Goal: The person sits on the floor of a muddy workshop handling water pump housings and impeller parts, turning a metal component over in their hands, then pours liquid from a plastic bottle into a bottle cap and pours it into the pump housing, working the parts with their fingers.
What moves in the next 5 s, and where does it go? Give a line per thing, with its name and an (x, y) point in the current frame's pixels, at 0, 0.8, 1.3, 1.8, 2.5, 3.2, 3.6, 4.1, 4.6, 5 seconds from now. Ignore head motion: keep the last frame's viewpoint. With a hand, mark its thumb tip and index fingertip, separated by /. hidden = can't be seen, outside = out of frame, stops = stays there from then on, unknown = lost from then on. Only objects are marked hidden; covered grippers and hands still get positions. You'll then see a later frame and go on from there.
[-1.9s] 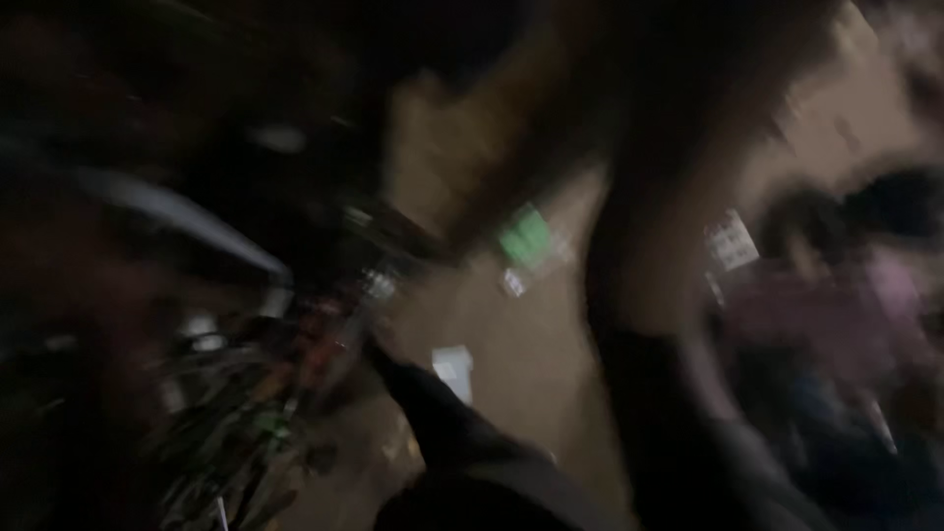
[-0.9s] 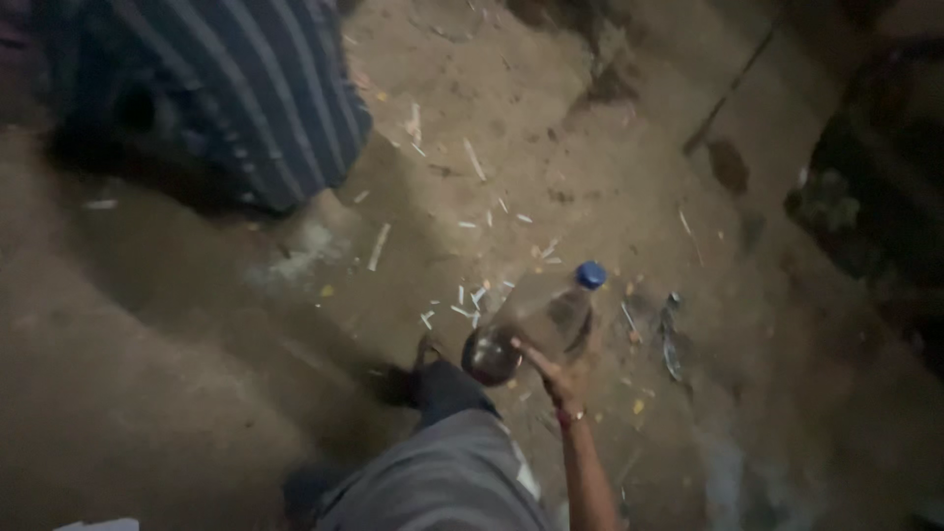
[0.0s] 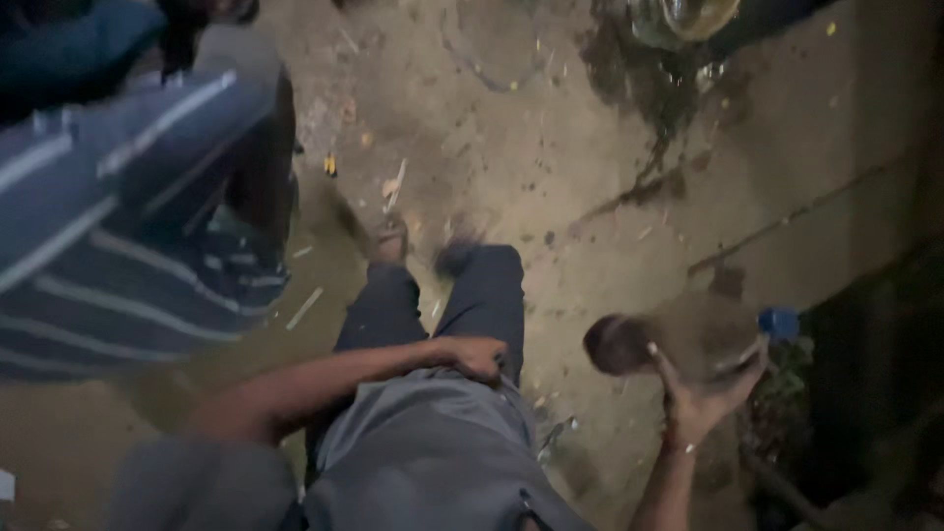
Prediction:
clear plastic bottle: (681, 338) outside outside outside outside outside outside outside outside outside
blue bottle cap: (779, 323) outside outside outside outside hidden hidden hidden outside outside
left hand: (492, 383)/(495, 381) outside outside outside outside outside outside outside outside outside
right hand: (653, 361)/(745, 341) outside outside outside outside outside outside outside outside outside

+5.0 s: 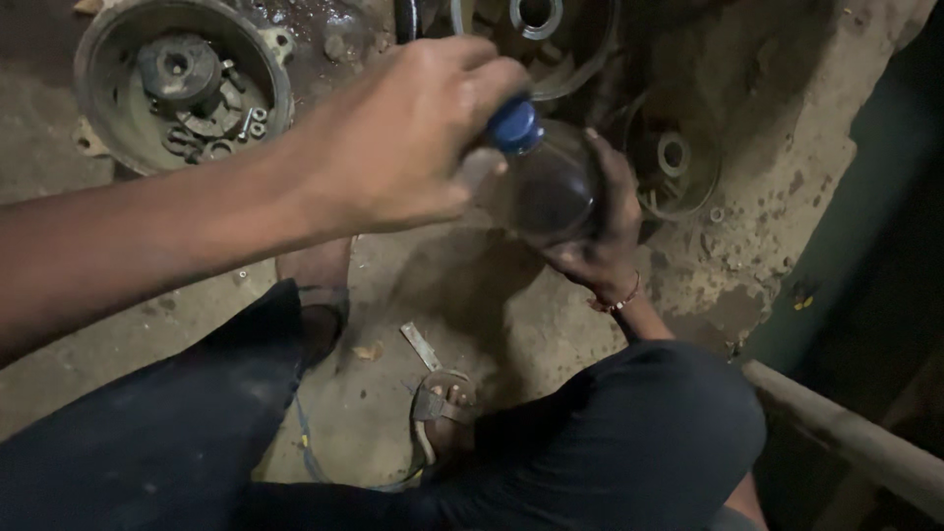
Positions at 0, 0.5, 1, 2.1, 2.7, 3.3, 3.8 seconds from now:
clear plastic bottle: (543, 184) (548, 158) (648, 181) (759, 179) (766, 173) (785, 170) (785, 169)
blue bottle cap: (512, 122) (532, 107) (556, 88) (598, 85) (592, 98) stops
right hand: (517, 228)/(592, 135) (539, 226)/(598, 106) (611, 250)/(699, 110) (732, 229)/(834, 167) (730, 234)/(835, 163) (736, 226)/(834, 163) (751, 234)/(829, 164)

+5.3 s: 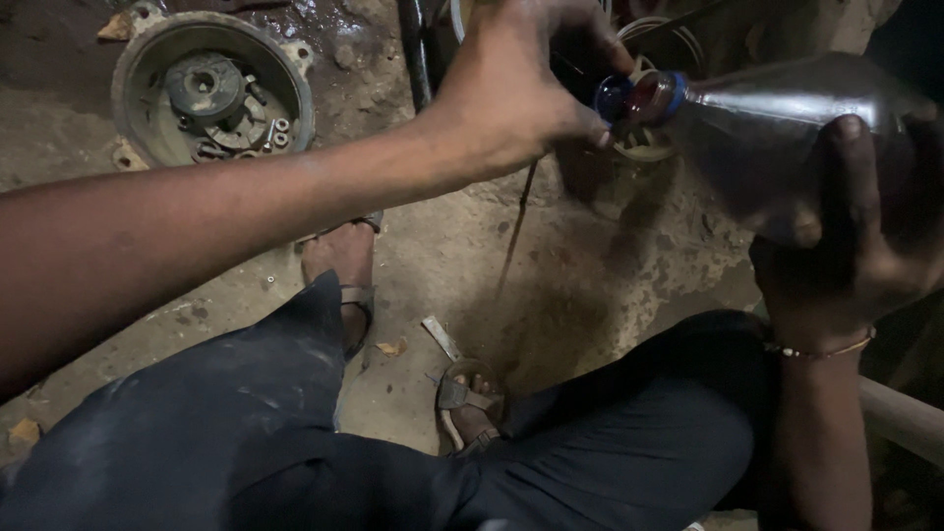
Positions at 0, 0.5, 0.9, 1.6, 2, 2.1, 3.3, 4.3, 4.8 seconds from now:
clear plastic bottle: (797, 145) (794, 146) (790, 146) (810, 149) (810, 153) (811, 153) (814, 147) (824, 154) (723, 292)
blue bottle cap: (615, 99) (617, 98) (618, 98) (634, 98) (638, 100) (638, 99) (641, 96) (643, 85) (589, 114)
left hand: (599, 125)/(614, 63) (606, 125)/(619, 60) (610, 123)/(614, 65) (625, 126)/(628, 65) (627, 127)/(632, 62) (627, 129)/(633, 63) (633, 120)/(633, 61) (631, 125)/(636, 48) (578, 145)/(591, 87)
right hand: (765, 200)/(843, 134) (762, 199)/(836, 131) (764, 204)/(839, 147) (780, 206)/(856, 157) (782, 209)/(861, 160) (782, 208)/(860, 158) (788, 203)/(859, 159) (770, 207)/(880, 127) (690, 273)/(739, 222)

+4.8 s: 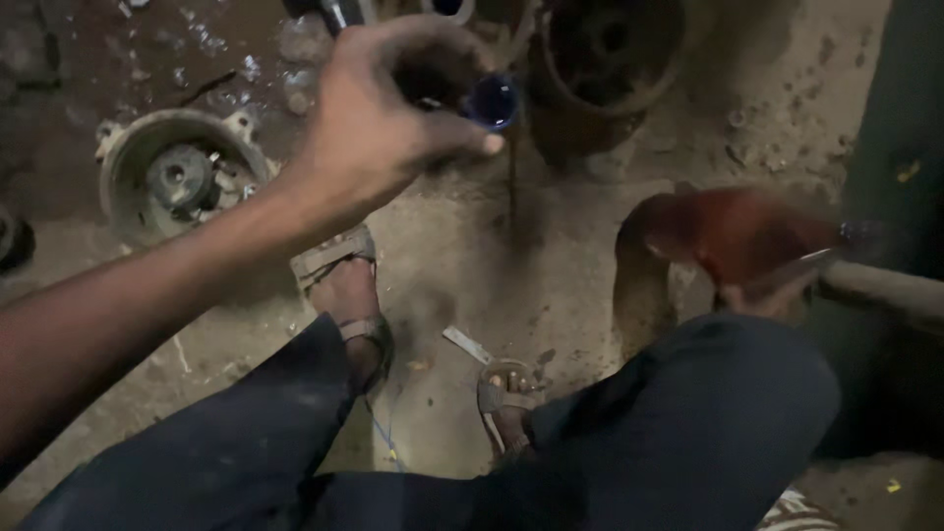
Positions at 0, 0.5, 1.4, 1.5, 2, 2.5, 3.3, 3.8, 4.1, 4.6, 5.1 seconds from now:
clear plastic bottle: (745, 239) (748, 259) (695, 229) stops
blue bottle cap: (494, 102) (437, 115) (393, 86) (394, 81) (407, 38) (416, 40) (427, 42) (435, 31) (435, 23) (413, 37) (385, 40)
left hand: (493, 138)/(487, 72) (444, 153)/(440, 100) (386, 112)/(388, 64) (392, 107)/(390, 58) (411, 63)/(399, 8) (413, 61)/(404, 14) (421, 62)/(417, 8) (438, 44)/(425, 2) (432, 31)/outside (412, 51)/(398, 17) (393, 59)/(371, 20)
right hand: (700, 227)/(749, 153) (690, 254)/(719, 192) (619, 267)/(612, 211) (571, 230)/(569, 180) (443, 95)/(412, 9) (475, 68)/(489, 7) (474, 98)/(491, 53) (482, 92)/(502, 50) (483, 104)/(505, 61) (446, 114)/(464, 54) (474, 120)/(462, 70)

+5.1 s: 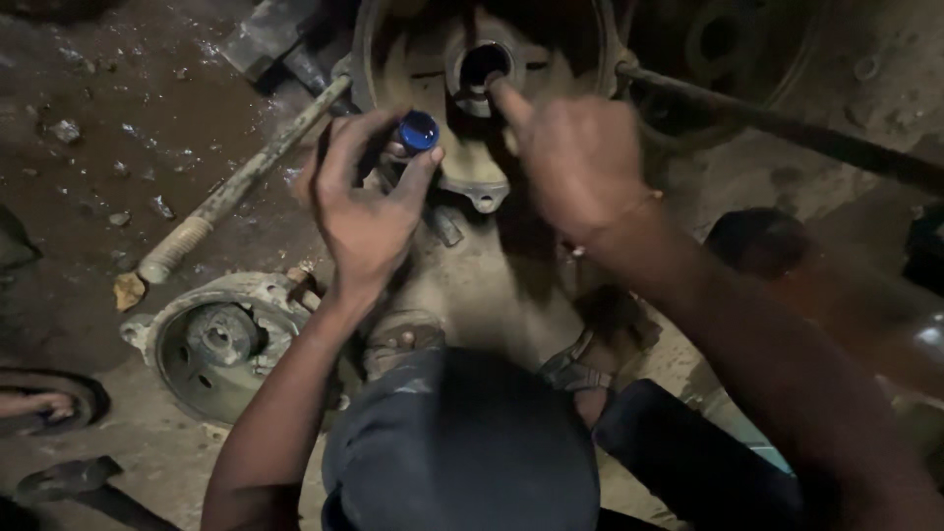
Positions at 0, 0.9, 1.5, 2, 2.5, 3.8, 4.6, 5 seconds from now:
blue bottle cap: (419, 131) hidden hidden hidden outside (296, 143) (335, 200) (373, 201)
left hand: (434, 150)/(396, 113) (235, 54)/(208, 29) unknown
right hand: (532, 157)/(508, 93) (455, 137)/(500, 60) (412, 165)/(486, 63) (558, 64)/(565, 59) outside (516, 147)/(503, 73) (381, 224)/(442, 124) (465, 241)/(514, 129)

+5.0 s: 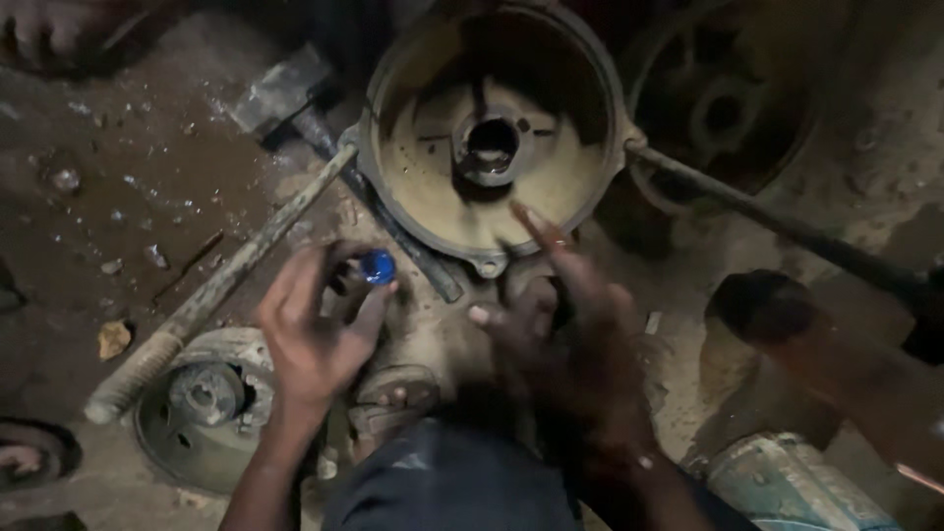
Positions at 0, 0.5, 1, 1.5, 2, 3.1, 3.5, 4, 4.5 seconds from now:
clear plastic bottle: (841, 372) (841, 372) (841, 372) (841, 372) (807, 332) (725, 313) (733, 315) (741, 323) (745, 320)
blue bottle cap: (378, 267) (391, 198) (417, 213) (391, 379) (821, 283) (520, 333) (520, 337) (529, 328) (535, 326)
left hand: (389, 282)/(333, 238) (392, 197)/(345, 145) (427, 223)/(431, 172) (396, 392)/(426, 334) (830, 327)/(800, 232) (532, 357)/(510, 310) (531, 363)/(509, 309) (530, 350)/(518, 300) (535, 351)/(527, 299)
right hand: (476, 316)/(534, 200) (492, 224)/(503, 152) (596, 287)/(559, 240) outside (729, 314)/(771, 292) (759, 374)/(807, 268) (755, 359)/(812, 282) (792, 355)/(828, 292) (822, 351)/(841, 279)

